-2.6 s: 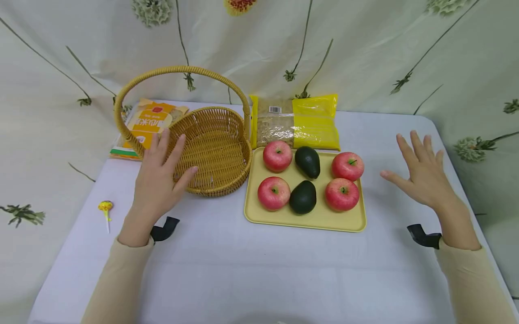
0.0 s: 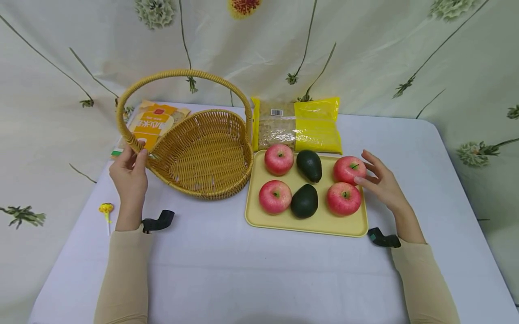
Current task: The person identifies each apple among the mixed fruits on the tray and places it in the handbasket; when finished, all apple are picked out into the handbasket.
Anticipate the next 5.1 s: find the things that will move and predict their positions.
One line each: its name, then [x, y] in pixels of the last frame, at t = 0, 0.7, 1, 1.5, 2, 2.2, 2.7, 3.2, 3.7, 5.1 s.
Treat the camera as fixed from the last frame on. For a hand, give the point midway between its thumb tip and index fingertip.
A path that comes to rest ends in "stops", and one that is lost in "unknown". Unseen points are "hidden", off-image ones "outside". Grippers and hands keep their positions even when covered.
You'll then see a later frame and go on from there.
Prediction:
red apple: [349, 170] [349, 170] [350, 170] [353, 169] [370, 163] [374, 156] [322, 142] [235, 148] [194, 151] [193, 141]
right hand: [347, 164] [343, 168] [343, 169] [347, 167] [364, 158] [369, 153] [318, 138] [230, 144] [187, 146] [185, 139]

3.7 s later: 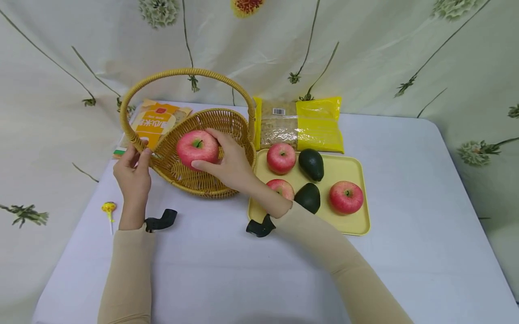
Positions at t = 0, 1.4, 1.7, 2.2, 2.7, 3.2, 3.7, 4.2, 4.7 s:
right hand: [191, 145] [187, 138] [188, 140] [188, 138] [187, 131] [176, 156] [227, 182] [293, 180] [353, 180]

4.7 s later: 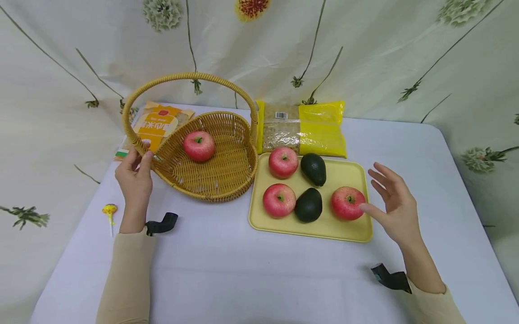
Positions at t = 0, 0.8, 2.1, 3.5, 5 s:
red apple: [348, 203] [348, 203] [349, 204] [352, 197] [225, 150]
right hand: [355, 185] [357, 189] [340, 200] [341, 195] [216, 147]

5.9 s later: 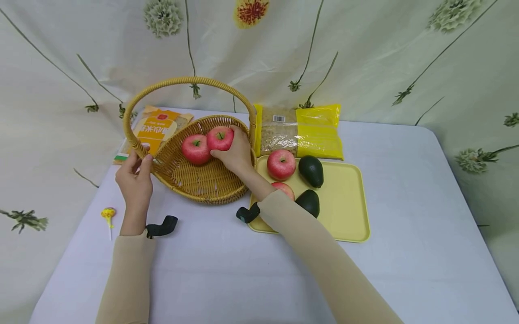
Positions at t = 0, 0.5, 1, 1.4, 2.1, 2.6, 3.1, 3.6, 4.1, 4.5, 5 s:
right hand: [213, 137] [214, 139] [214, 142] [216, 141] [208, 143] [227, 169] [277, 173] [287, 176] [281, 180] [275, 184] [270, 190]

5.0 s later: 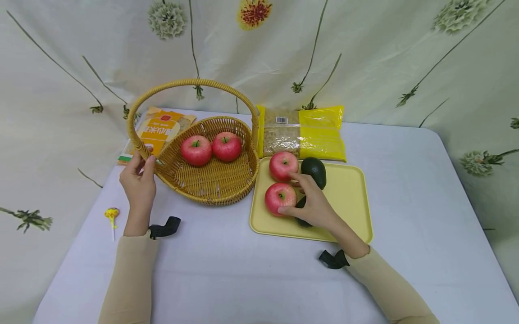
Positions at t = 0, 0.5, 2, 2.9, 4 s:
red apple: [281, 199] [281, 200] [280, 191] [233, 164] [197, 176]
right hand: [273, 192] [271, 198] [269, 189] [223, 159] [187, 173]

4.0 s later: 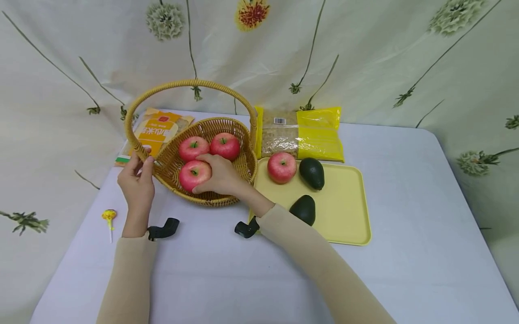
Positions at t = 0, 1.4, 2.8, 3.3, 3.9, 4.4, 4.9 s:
right hand: [185, 174] [184, 171] [276, 149] [278, 151] [280, 153] [278, 156] [275, 160]

